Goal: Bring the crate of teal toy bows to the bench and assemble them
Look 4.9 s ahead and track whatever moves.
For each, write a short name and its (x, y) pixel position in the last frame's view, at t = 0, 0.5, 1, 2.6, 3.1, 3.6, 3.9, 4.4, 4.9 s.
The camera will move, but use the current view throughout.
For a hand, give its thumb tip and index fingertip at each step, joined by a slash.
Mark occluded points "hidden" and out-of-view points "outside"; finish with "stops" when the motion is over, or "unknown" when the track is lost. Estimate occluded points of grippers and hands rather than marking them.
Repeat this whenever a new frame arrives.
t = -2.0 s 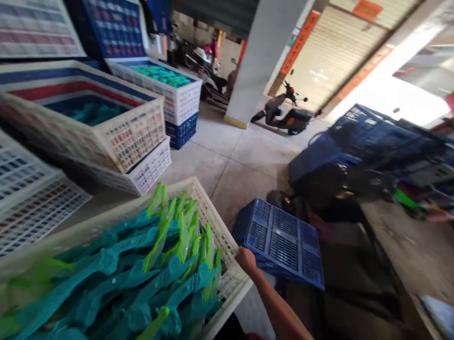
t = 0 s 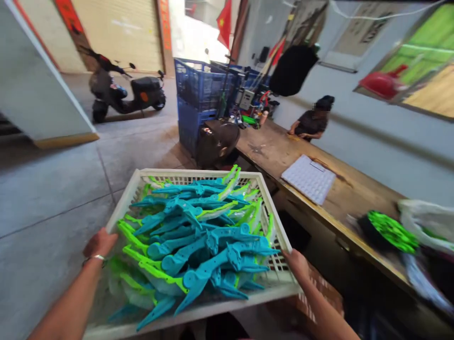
white plastic crate of teal toy bows: (195, 246) (187, 219) (200, 231) hidden (237, 194) (237, 194) hidden hidden hidden
white ribbed plastic tray: (309, 178) (309, 178) (309, 178) (329, 139) (337, 136) (334, 132) (322, 127) (313, 130) (313, 130)
right hand: (285, 250)/(288, 258) (277, 248)/(277, 249) (261, 250)/(263, 253) (352, 140)/(356, 142) (354, 138)/(359, 136) (326, 160)/(329, 161) (322, 156)/(324, 155) (320, 167)/(323, 161) (309, 179)/(304, 177)

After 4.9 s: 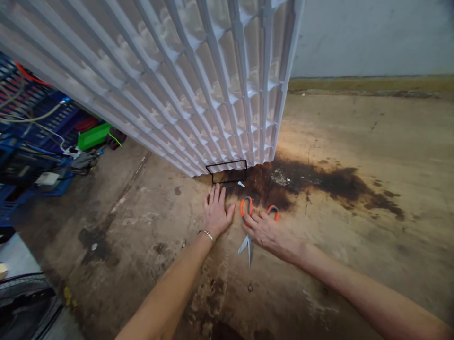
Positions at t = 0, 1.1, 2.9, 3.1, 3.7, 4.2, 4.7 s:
orange-handled scissors: (253, 228) (231, 175) stops
left hand: (231, 204)/(224, 188) (229, 204)/(225, 185) (224, 312)/(219, 281) outside/(227, 328) outside/(223, 318) outside/(222, 332) (222, 327)/(217, 302)
right hand: (255, 229)/(244, 225) (231, 178)/(241, 171) (252, 325)/(256, 303) (254, 313)/(257, 293) outside outside outside

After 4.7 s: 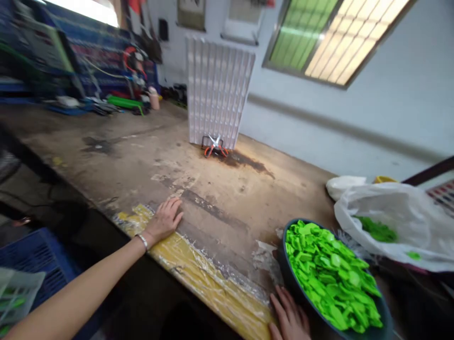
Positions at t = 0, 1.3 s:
left hand: (182, 211)/(183, 202) outside
right hand: (274, 317)/(269, 292) (267, 283)/(261, 265)

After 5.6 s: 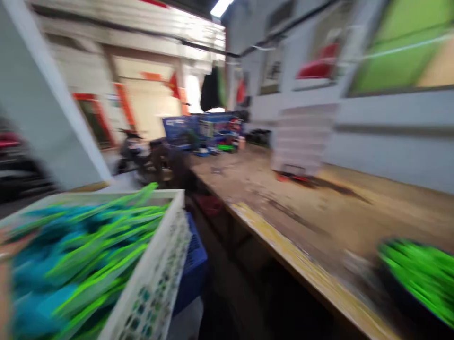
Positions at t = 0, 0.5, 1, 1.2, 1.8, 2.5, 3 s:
teal toy bow with green limbs: hidden hidden (211, 183) (247, 207) (274, 250) (281, 313) (284, 327)
small green plastic cap: hidden hidden hidden hidden (379, 282) (281, 308) (285, 328)

